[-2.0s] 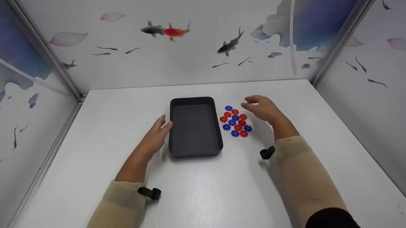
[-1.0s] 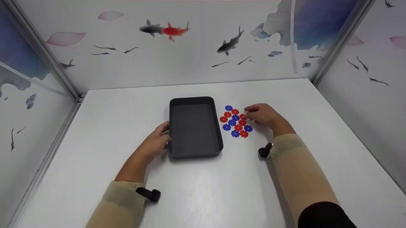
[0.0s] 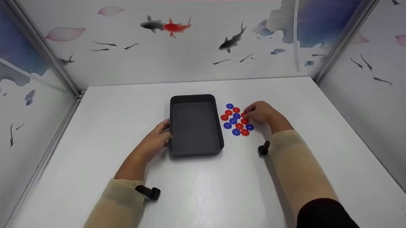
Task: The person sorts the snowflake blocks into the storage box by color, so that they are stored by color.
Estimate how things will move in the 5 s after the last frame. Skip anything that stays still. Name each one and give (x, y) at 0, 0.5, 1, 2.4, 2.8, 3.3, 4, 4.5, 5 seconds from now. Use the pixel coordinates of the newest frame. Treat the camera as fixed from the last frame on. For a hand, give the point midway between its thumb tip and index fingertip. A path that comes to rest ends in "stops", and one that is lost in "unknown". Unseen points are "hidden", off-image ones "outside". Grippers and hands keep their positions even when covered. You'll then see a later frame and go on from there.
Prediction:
red snowflake block: (244, 115) (244, 115) (246, 108) (181, 107) stops
right hand: (248, 116) (247, 116) (247, 108) (186, 106) (186, 104) (202, 89) (241, 106) (247, 117) (247, 122)

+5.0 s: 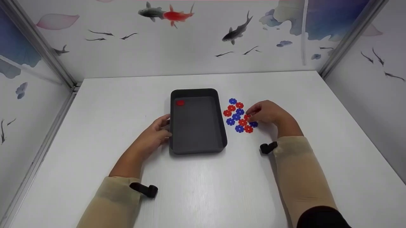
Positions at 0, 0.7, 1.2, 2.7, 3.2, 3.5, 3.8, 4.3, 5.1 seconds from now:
red snowflake block: (248, 117) (248, 107) (220, 95) (189, 102) stops
right hand: (250, 118) (250, 105) (224, 94) (195, 99) (197, 89) (210, 81) (227, 84) (242, 91) (243, 103)

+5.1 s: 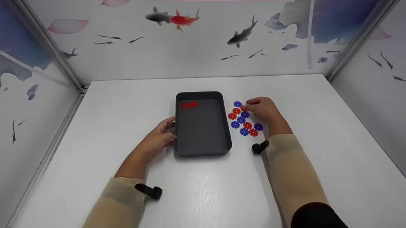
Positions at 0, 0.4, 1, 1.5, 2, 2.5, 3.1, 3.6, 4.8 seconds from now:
red snowflake block: (244, 108) (244, 108) (245, 107) (234, 94) (205, 91) (202, 100) (202, 104) stops
right hand: (248, 107) (247, 108) (248, 106) (238, 92) (210, 90) (206, 99) (210, 102) (208, 99) (238, 98)

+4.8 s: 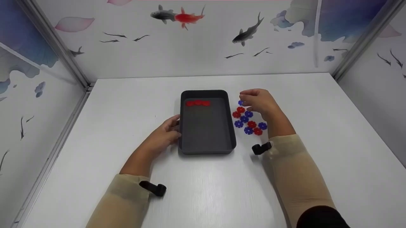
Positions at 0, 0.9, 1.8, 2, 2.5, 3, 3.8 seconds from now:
red snowflake block: (240, 110) (240, 110) (241, 109) (243, 107) (228, 94) (199, 94) (191, 110)
right hand: (243, 96) (245, 109) (244, 110) (246, 107) (233, 93) (203, 93) (196, 109)

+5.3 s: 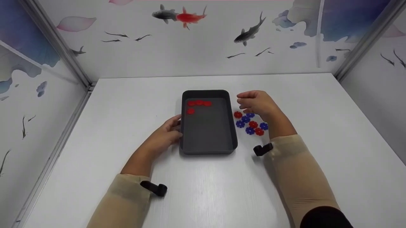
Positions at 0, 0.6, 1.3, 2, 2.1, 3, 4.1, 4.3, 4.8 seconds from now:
red snowflake block: (238, 115) (238, 115) (239, 109) (229, 99) (224, 98) (202, 107) (200, 111) stops
right hand: (240, 100) (241, 112) (244, 110) (234, 98) (228, 97) (206, 106) (230, 96) (242, 103) (256, 108)

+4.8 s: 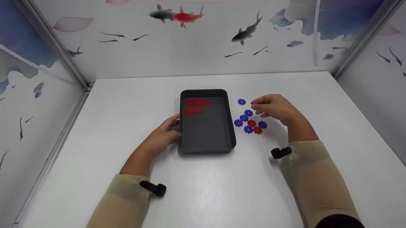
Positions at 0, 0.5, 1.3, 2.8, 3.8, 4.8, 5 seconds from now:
red snowflake block: (252, 124) (252, 124) (251, 123) (211, 99) (208, 110) stops
right hand: (254, 107) (256, 118) (255, 124) (215, 97) (212, 107) (237, 106) (243, 110)

